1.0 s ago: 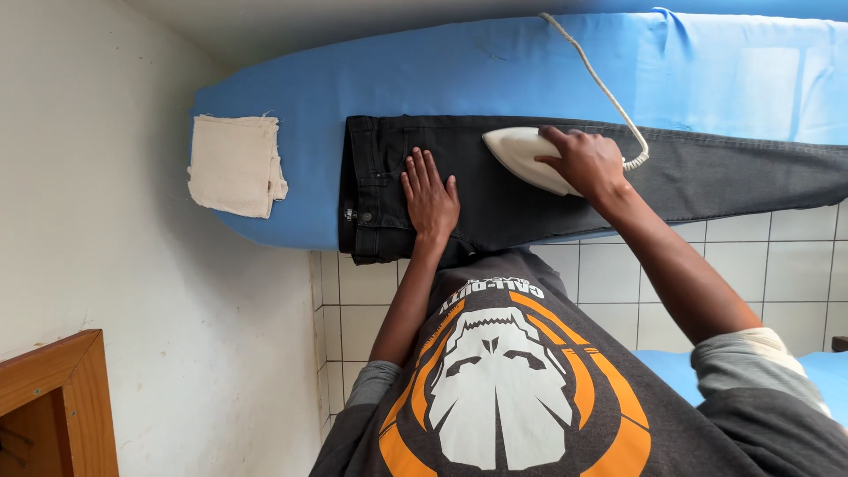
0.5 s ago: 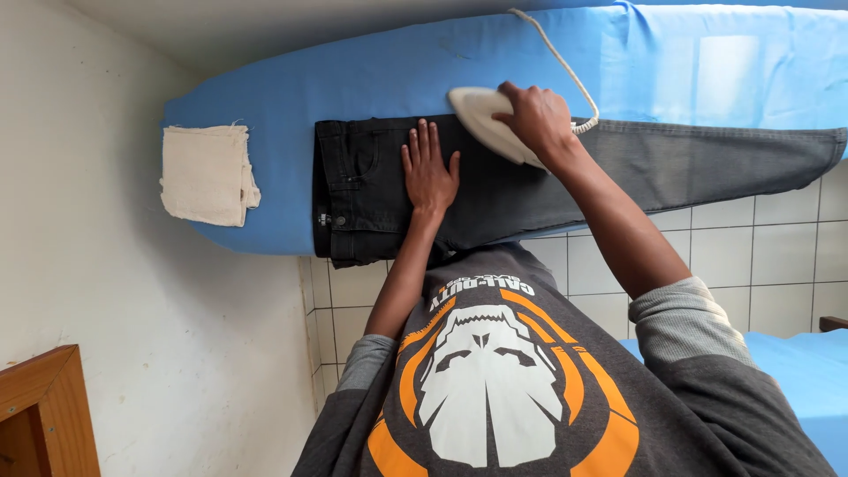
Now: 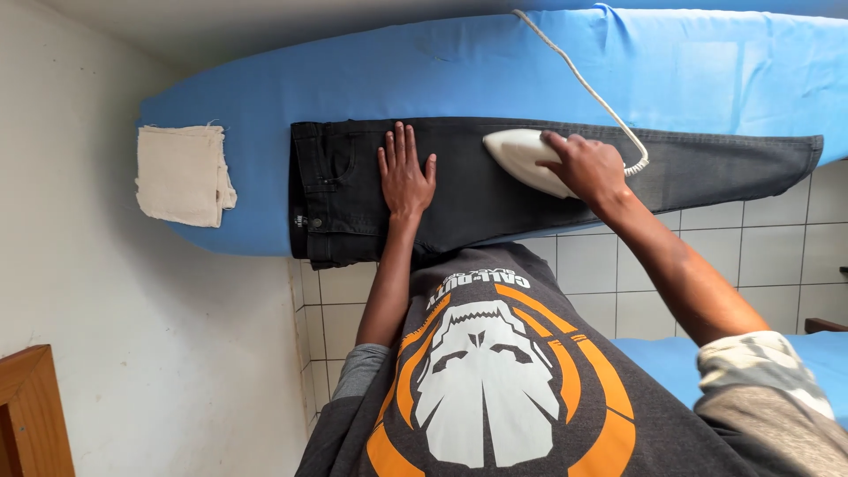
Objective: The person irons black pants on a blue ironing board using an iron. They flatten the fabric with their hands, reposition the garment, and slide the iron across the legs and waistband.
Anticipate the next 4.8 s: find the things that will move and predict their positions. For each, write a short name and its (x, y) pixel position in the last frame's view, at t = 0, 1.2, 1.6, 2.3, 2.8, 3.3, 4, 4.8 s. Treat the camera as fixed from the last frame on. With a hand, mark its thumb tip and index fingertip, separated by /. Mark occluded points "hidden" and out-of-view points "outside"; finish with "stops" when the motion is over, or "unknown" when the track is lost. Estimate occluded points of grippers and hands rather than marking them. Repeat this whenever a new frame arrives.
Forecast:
white corded iron: (533, 160) (580, 180) (544, 234) (649, 199) (666, 128) (697, 89) (642, 121) (473, 177)
left hand: (432, 154)/(408, 126) (463, 216)/(443, 197) (453, 225)/(442, 205) (513, 201)/(476, 187) (552, 201)/(522, 178) (553, 197)/(523, 175) (541, 203)/(510, 180) (447, 212)/(408, 205)
right hand: (537, 163)/(543, 135) (588, 184)/(583, 156) (543, 251)/(536, 225) (651, 207)/(657, 182) (667, 123)/(683, 95) (697, 79)/(716, 56) (653, 122)/(650, 92) (474, 176)/(470, 152)

